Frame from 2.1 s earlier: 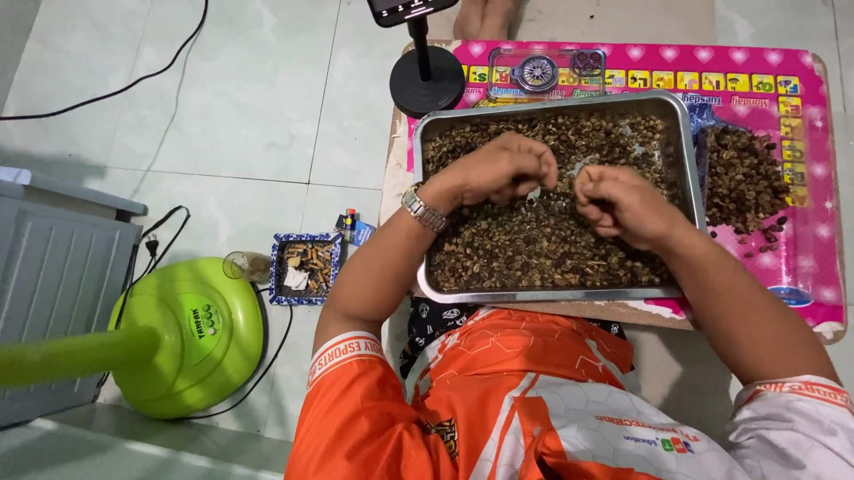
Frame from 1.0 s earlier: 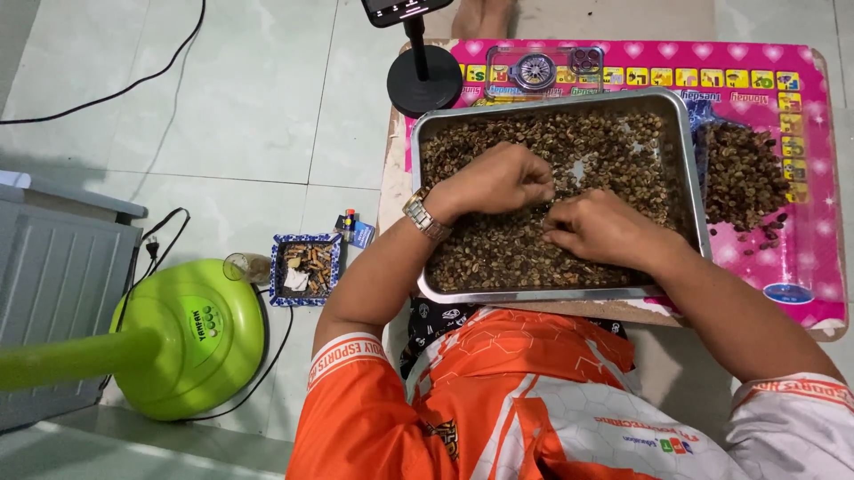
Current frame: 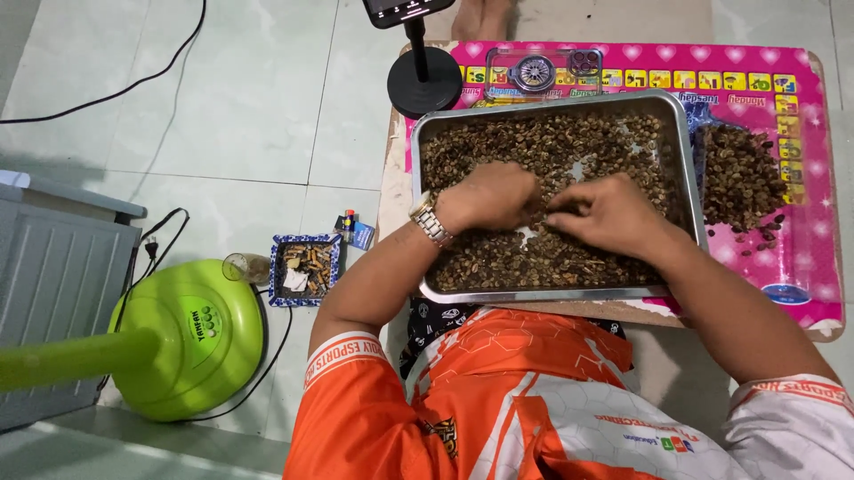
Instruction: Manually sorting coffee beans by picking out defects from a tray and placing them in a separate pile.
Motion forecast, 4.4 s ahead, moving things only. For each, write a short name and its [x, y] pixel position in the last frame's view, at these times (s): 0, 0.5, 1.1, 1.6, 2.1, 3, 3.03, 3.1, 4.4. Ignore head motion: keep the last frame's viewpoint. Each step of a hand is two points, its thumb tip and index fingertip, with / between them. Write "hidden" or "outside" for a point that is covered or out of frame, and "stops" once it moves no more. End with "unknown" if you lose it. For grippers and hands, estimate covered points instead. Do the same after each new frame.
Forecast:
left hand: [521, 216]/[522, 217] [540, 153]/[530, 165] [523, 207]/[521, 203] [525, 202]/[521, 203] [545, 177]/[540, 182] [535, 149]/[532, 161] [536, 141]/[537, 161] [541, 140]/[541, 167] [528, 155]/[526, 159]
right hand: [557, 219]/[555, 208] [553, 222]/[556, 222] [564, 204]/[563, 202] [562, 214]/[562, 212] [577, 177]/[583, 196] [548, 226]/[558, 218] [547, 229]/[558, 218] [547, 235]/[558, 219] [561, 200]/[569, 212]

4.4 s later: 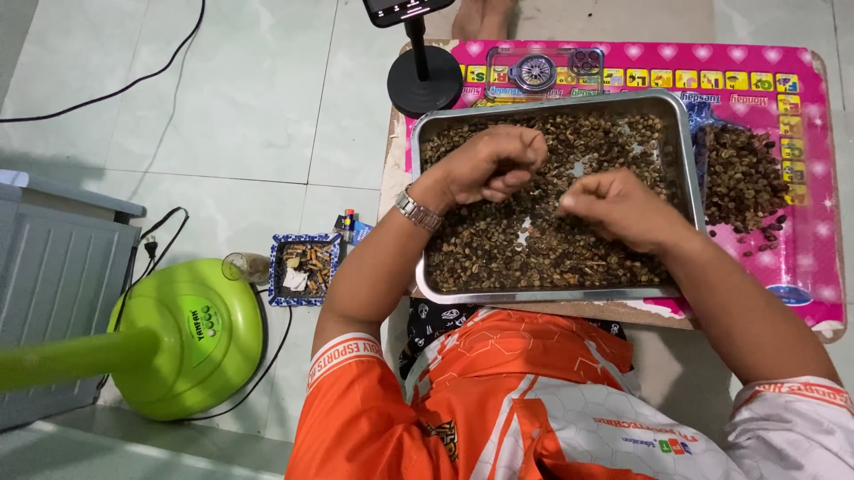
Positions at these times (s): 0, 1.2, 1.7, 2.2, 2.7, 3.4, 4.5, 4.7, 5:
small handful of dark coffee beans: [507, 168] hidden hidden hidden [580, 200] hidden hidden hidden hidden
left hand: [532, 156]/[529, 159] [525, 226]/[513, 210] [521, 220]/[517, 215] [543, 185]/[527, 189] [585, 139]/[561, 167] [564, 178]/[549, 190] [522, 200]/[524, 172] [519, 208]/[521, 195] [530, 181]/[534, 183]
right hand: [564, 201]/[572, 213] [571, 189]/[578, 199] [551, 256]/[546, 238] [558, 225]/[558, 226] [573, 158]/[560, 189] [728, 97]/[721, 147] [557, 197]/[573, 168] [547, 218]/[558, 186] [559, 200]/[558, 197]

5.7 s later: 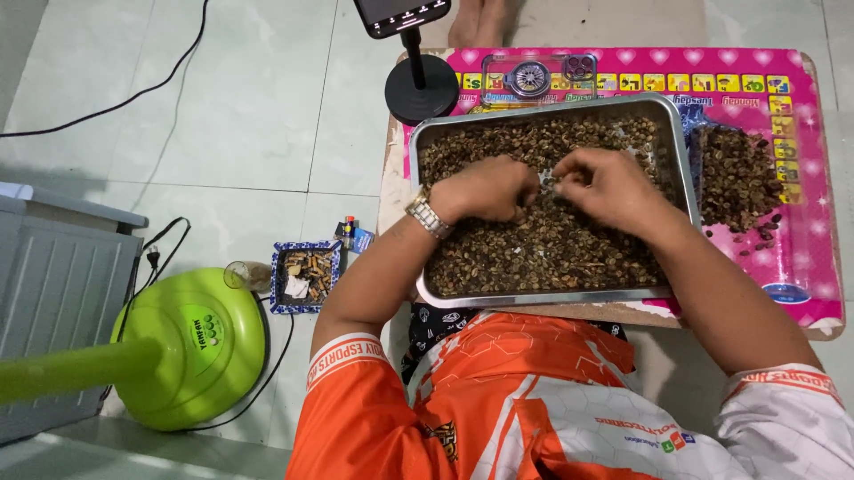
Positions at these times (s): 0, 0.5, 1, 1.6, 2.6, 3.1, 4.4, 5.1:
left hand: [520, 220]/[521, 210] [526, 173]/[528, 177] [516, 200]/[513, 202] [529, 170]/[532, 179] [513, 203]/[512, 207] [514, 194]/[510, 191] [526, 197]/[519, 200] [519, 218]/[519, 212]
right hand: [565, 192]/[562, 179] [548, 223]/[547, 200] [553, 201]/[553, 198] [555, 203]/[556, 196] [566, 187]/[559, 186] [553, 225]/[553, 215] [558, 223]/[554, 218] [564, 189]/[573, 200]

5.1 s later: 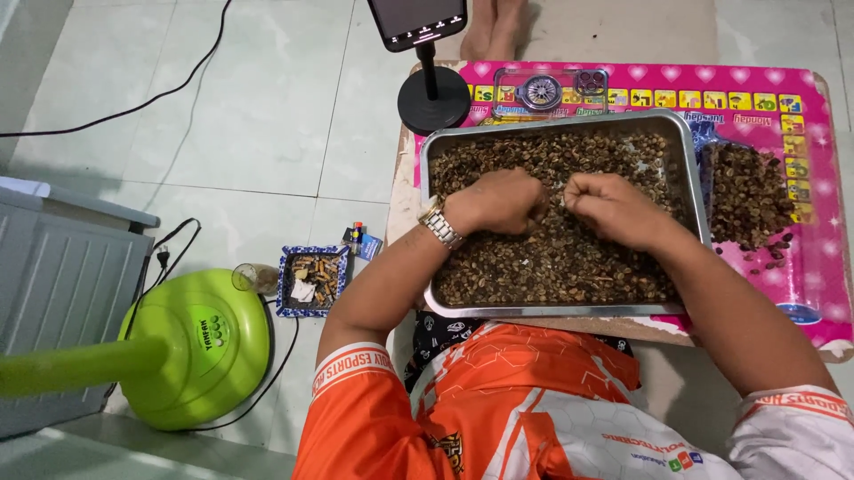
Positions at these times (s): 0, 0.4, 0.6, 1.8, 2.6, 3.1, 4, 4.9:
left hand: [527, 226]/[527, 221] [538, 217]/[531, 221] [537, 244]/[533, 230] [539, 217]/[530, 215] [539, 175]/[537, 180] [523, 231]/[523, 225] [546, 207]/[538, 211] [549, 182]/[523, 191]
right hand: [574, 200]/[582, 211] [620, 185]/[613, 193] [607, 178]/[617, 201] [579, 194]/[583, 208] [558, 224]/[554, 218] [558, 238]/[556, 232] [564, 212]/[562, 211] [553, 242]/[550, 223]

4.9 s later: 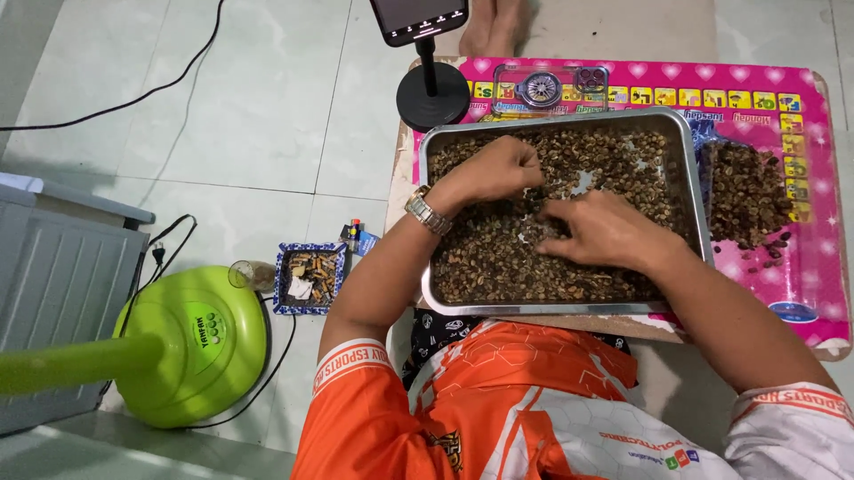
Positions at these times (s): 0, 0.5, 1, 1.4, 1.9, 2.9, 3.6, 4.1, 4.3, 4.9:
left hand: [547, 180]/[521, 189] [536, 191]/[519, 203] [526, 205]/[514, 208] [521, 221]/[517, 217] [550, 210]/[533, 214] [522, 233]/[519, 219] [541, 204]/[520, 205] [542, 185]/[529, 188] [541, 183]/[530, 190] [539, 190]/[522, 197]
right hand: [550, 240]/[548, 221] [553, 242]/[552, 239] [557, 228]/[554, 227] [558, 220]/[561, 220] [559, 205]/[561, 213] [558, 237]/[556, 232] [558, 216]/[562, 214] [557, 221]/[563, 218] [557, 218]/[559, 214] [551, 237]/[552, 231]

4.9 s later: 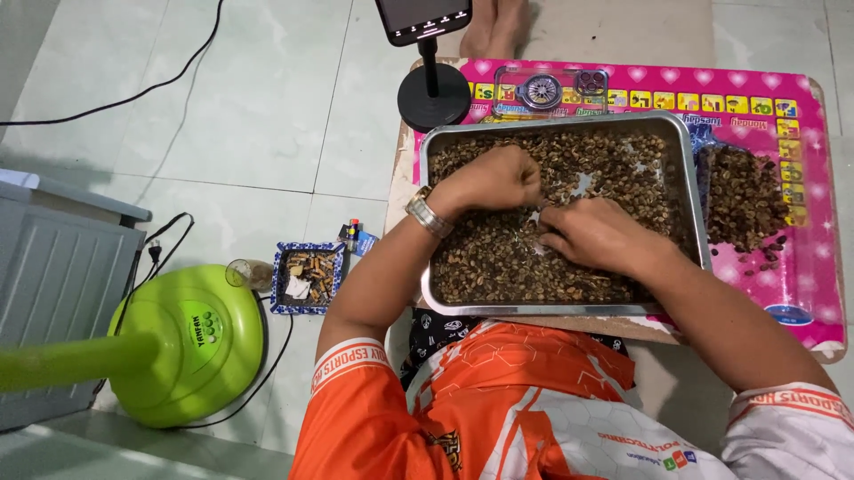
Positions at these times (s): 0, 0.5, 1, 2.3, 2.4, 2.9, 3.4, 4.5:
left hand: [538, 191]/[521, 199] [521, 222]/[515, 220] [540, 190]/[540, 197] [541, 233]/[535, 224] [540, 245]/[539, 233] [541, 186]/[539, 194] [525, 242]/[524, 231] [515, 241]/[512, 230]
right hand: [550, 238]/[550, 232] [570, 199]/[574, 204] [566, 206]/[563, 198] [612, 169]/[591, 185] [597, 174]/[579, 194] [547, 236]/[545, 219] [559, 220]/[561, 219] [545, 245]/[546, 225]

